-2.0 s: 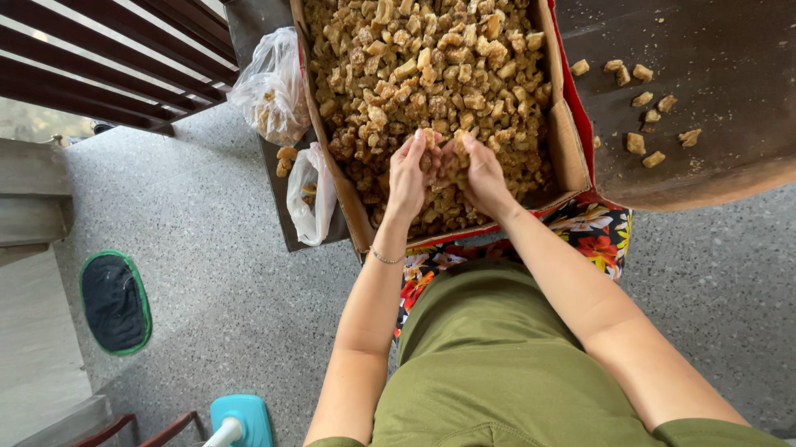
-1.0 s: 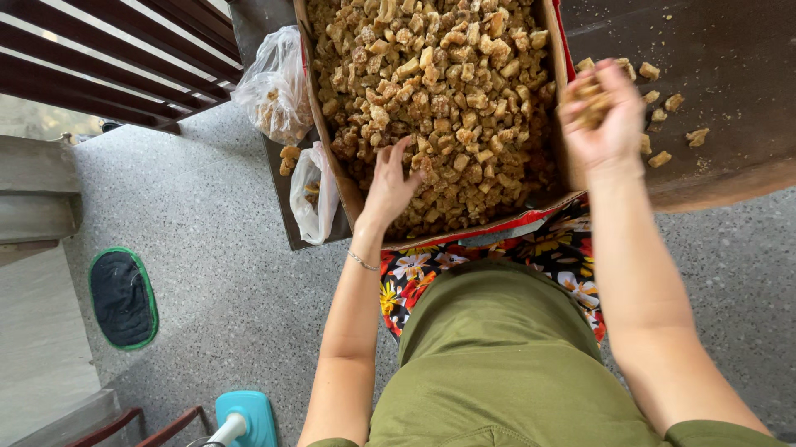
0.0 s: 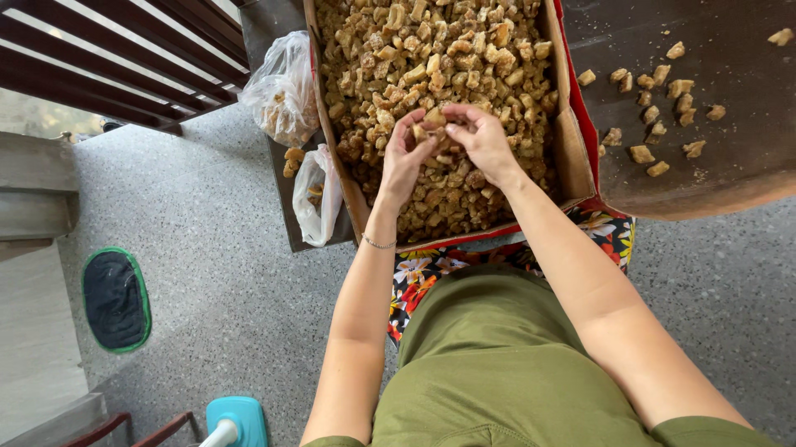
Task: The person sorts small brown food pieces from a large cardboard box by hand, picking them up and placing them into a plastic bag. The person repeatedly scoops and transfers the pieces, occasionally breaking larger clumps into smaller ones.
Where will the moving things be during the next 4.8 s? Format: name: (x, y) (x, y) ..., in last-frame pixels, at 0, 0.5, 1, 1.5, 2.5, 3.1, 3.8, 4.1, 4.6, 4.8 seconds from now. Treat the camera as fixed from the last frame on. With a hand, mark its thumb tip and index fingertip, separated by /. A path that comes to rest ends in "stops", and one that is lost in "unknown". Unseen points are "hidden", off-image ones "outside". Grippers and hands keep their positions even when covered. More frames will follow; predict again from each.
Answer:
handful of brown food pieces: (432, 123) (452, 123) (449, 126) (455, 133) (463, 140) (480, 151) (473, 150) (474, 152) (466, 163) (464, 169)
dark brown food piece: hidden hidden hidden hidden hidden hidden hidden hidden (384, 153) (294, 195)
left hand: (434, 137)/(422, 112) (431, 107)/(437, 99) (435, 124)/(436, 106) (427, 124)/(426, 108) (421, 123)/(441, 110) (468, 159)/(461, 134) (441, 138)/(442, 142) (466, 159)/(461, 132) (393, 166)/(379, 148) (307, 198)/(289, 191)
right hand: (448, 127)/(442, 110) (485, 116)/(465, 116) (477, 129)/(464, 124) (500, 111)/(462, 125) (511, 113)/(469, 114) (507, 115)/(465, 113) (496, 122)/(459, 124) (483, 128)/(459, 125) (479, 129)/(457, 134) (473, 138)/(456, 142)

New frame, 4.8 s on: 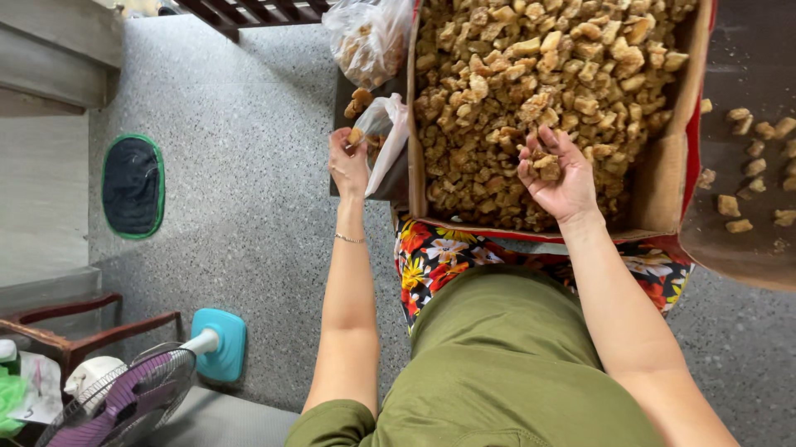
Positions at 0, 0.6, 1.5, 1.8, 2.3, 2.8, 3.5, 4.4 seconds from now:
small white plastic bag: (381, 137) (369, 154) stops
handful of brown food pieces: (545, 164) (558, 167) outside outside hidden hidden hidden hidden
handful of brown food pieces: hidden hidden (531, 107) (552, 118) (561, 134) stops
left hand: (366, 144)/(351, 131) (388, 175)/(369, 141) (530, 118)/(534, 93) (546, 121)/(547, 96) (546, 125)/(544, 114) (556, 146)/(565, 126) (558, 144)/(566, 128) (554, 132)/(551, 130)
right hand: (566, 134)/(546, 134) (581, 139)/(567, 136) (645, 134)/(644, 124) (589, 119)/(569, 112) (576, 148)/(589, 95) (565, 144)/(573, 109) (597, 131)/(563, 146) (606, 130)/(569, 140)

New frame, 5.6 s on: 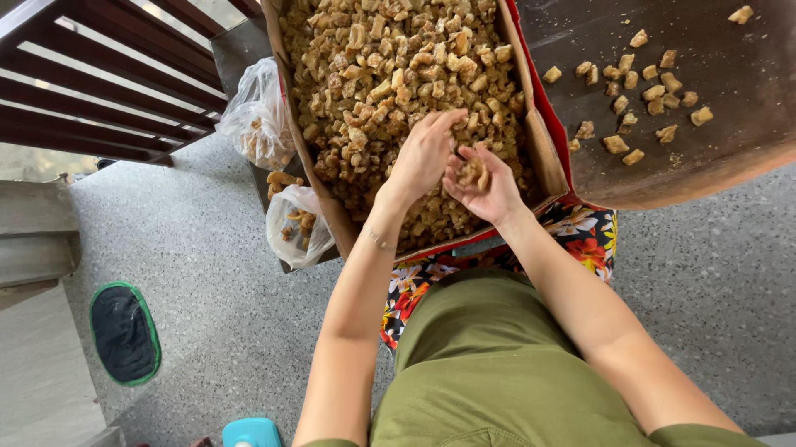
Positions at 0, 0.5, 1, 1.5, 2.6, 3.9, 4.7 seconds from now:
handful of brown food pieces: (473, 174) (519, 163) (494, 130) (466, 148) (450, 162) (654, 101) (654, 101)
dark brown food piece: hidden hidden (412, 142) (270, 228) hidden hidden hidden
left hand: (449, 136)/(462, 111) (484, 112)/(490, 100) (417, 152)/(407, 126) (280, 229)/(268, 221) (440, 153)/(435, 136) (458, 187)/(452, 154) (449, 140)/(458, 128)
right hand: (481, 144)/(464, 151) (511, 146)/(509, 136) (480, 132)/(496, 109) (464, 141)/(465, 133) (461, 142)/(445, 135) (504, 130)/(509, 115) (490, 124)/(448, 135)

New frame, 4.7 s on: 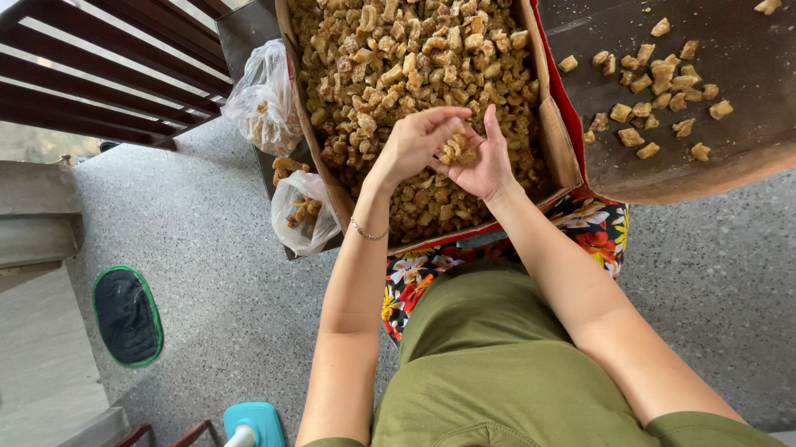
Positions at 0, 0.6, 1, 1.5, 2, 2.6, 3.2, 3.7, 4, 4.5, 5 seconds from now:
handful of brown food pieces: (455, 148) (455, 155) (496, 136) (509, 133) (485, 144) (470, 148) (465, 149) (476, 143) (473, 142) (482, 132) (630, 89)
left hand: (454, 125)/(464, 112) (452, 103)/(466, 96) (418, 118)/(418, 104) (435, 162)/(425, 125) (425, 135)/(427, 121) (460, 135)/(476, 104) (436, 113)/(447, 90) (468, 164)/(471, 138) (462, 144)/(457, 138) (433, 132)/(445, 121) (426, 126)/(438, 145)
right hand: (496, 110)/(453, 120) (480, 112)/(442, 120) (502, 106)/(491, 104) (536, 103)/(513, 104) (515, 105)/(489, 107) (489, 112)/(457, 114) (482, 118)/(451, 113) (488, 115)/(457, 113) (489, 113)/(464, 110) (506, 107)/(476, 98) (654, 54)/(673, 47)

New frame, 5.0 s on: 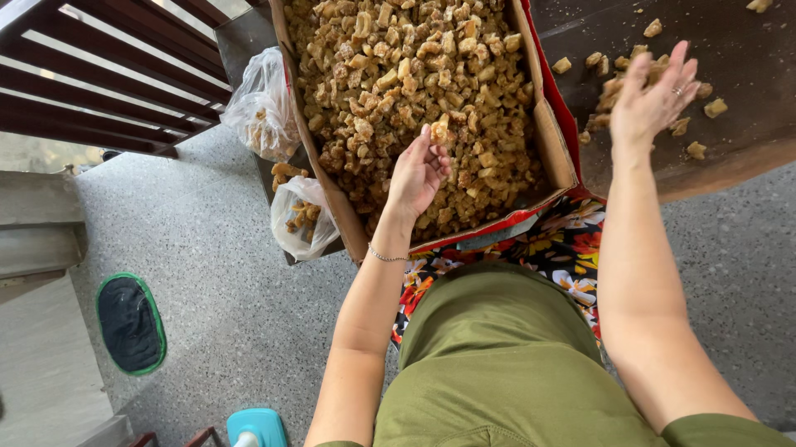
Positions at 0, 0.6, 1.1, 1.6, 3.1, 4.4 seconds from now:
handful of brown food pieces: (626, 89) (626, 107) stops
golden food piece: (439, 130) (594, 82) hidden hidden hidden hidden
handful of brown food pieces: hidden hidden (432, 119) (446, 136) (461, 141) (453, 153)
left hand: (424, 128)/(436, 146) (435, 125)/(431, 108) (427, 126)/(430, 120) (435, 141)/(438, 132) (446, 102)/(457, 109) (429, 116)/(429, 140)
right hand: (650, 54)/(669, 47) (591, 83)/(604, 69) (503, 120)/(500, 110) (471, 122)/(462, 119) (491, 104)/(452, 104) (460, 132)/(442, 130)

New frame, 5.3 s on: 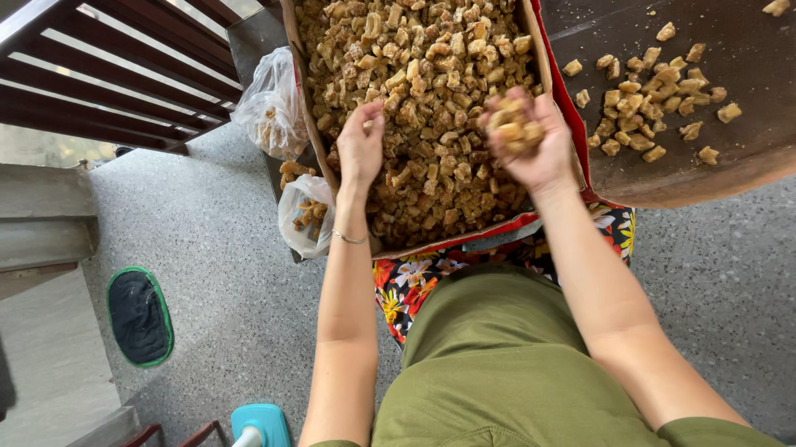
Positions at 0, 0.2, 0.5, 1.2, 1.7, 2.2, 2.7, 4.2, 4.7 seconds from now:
handful of brown food pieces: (514, 127) (632, 81) (644, 93) stops
handful of brown food pieces: hidden hidden hidden (460, 142) (460, 149) (466, 149) (471, 153) (480, 148) (480, 150)
left hand: (382, 116)/(383, 104) (369, 122)/(356, 100) (423, 120)/(383, 90) (451, 127)/(449, 124) (454, 143)/(447, 144) (454, 143)/(457, 133) (450, 131)/(445, 129) (472, 156)/(473, 151) (461, 151)/(464, 144)
right hand: (545, 96)/(516, 98) (663, 40)/(648, 37) (654, 66)/(685, 50) (489, 110)/(459, 112) (479, 118)/(454, 130) (485, 119)/(457, 118) (486, 123)/(459, 124) (496, 120)/(474, 120) (493, 118)/(477, 119)

